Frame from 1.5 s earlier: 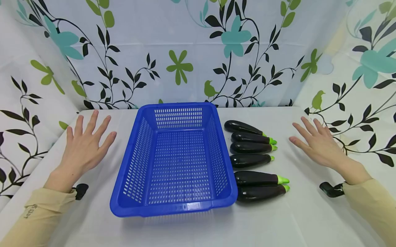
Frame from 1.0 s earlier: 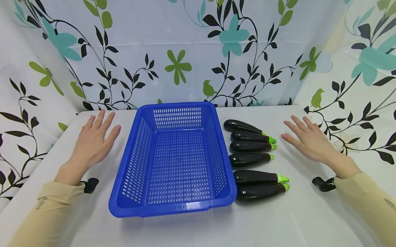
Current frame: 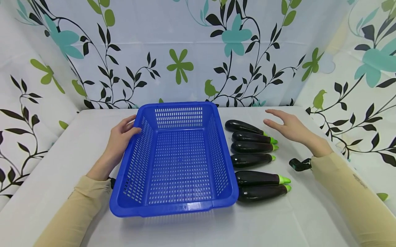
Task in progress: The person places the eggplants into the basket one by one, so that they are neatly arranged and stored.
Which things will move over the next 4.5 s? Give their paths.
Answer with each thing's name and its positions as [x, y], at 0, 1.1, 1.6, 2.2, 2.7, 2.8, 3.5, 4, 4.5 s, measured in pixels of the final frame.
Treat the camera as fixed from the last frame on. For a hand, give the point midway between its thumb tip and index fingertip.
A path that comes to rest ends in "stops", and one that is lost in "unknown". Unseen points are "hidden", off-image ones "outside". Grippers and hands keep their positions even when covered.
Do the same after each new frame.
dark purple eggplant with green stem: [244, 128] [244, 128] [243, 128] [244, 128] [243, 124] [242, 123] [237, 117] [239, 108] [230, 93]
right hand: [261, 117] [236, 121] [232, 125] [232, 124] [231, 120] [231, 119] [226, 113] [227, 105] [219, 91]

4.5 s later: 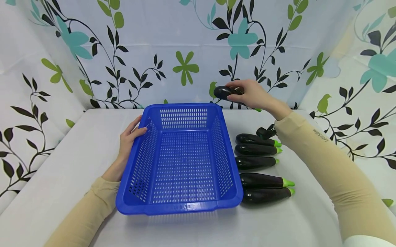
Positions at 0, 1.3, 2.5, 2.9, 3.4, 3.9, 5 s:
dark purple eggplant with green stem: [235, 95] [192, 107] [182, 124] [179, 130] stops
right hand: [224, 93] [179, 105] [168, 123] [166, 129] [168, 131] [168, 131] [167, 128]

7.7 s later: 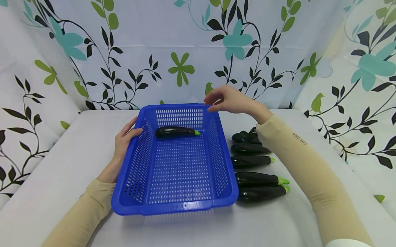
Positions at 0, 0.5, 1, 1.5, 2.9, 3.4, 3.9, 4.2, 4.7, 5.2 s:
right hand: [203, 107] [219, 114] [229, 123] [233, 127] [237, 138] [237, 138] [237, 139] [237, 139] [236, 136] [234, 132]

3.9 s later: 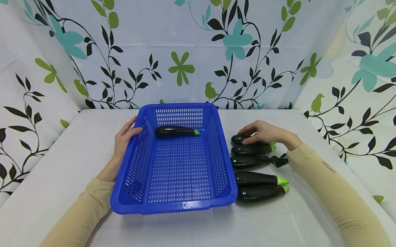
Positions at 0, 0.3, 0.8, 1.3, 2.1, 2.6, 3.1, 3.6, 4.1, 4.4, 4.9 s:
dark purple eggplant with green stem: [252, 141] [252, 141] [250, 138] [249, 134] [248, 128] [246, 122] [240, 117] [231, 115] [219, 116] [210, 118] [193, 121]
right hand: [237, 139] [237, 139] [235, 135] [234, 131] [233, 125] [231, 120] [225, 115] [215, 113] [203, 114] [195, 116] [178, 119]

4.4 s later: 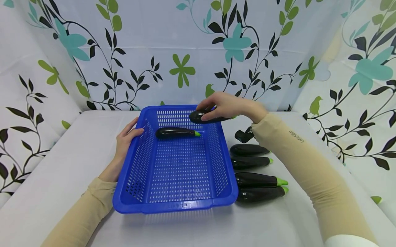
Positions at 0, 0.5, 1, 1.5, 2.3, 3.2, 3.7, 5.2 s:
dark purple eggplant with green stem: [212, 117] [195, 121] [181, 127] [172, 131] [172, 139] stops
right hand: [196, 116] [179, 119] [165, 127] [156, 130] [157, 139] [159, 138] [159, 135] [163, 124]

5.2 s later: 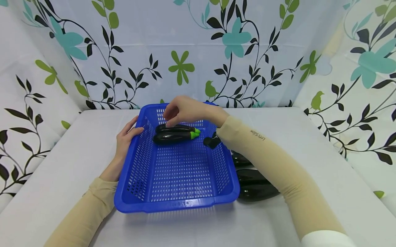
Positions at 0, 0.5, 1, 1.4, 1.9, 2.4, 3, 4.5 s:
right hand: [163, 123] [179, 117] [198, 115] [213, 119] [231, 129] [245, 135] [249, 142] [249, 145]

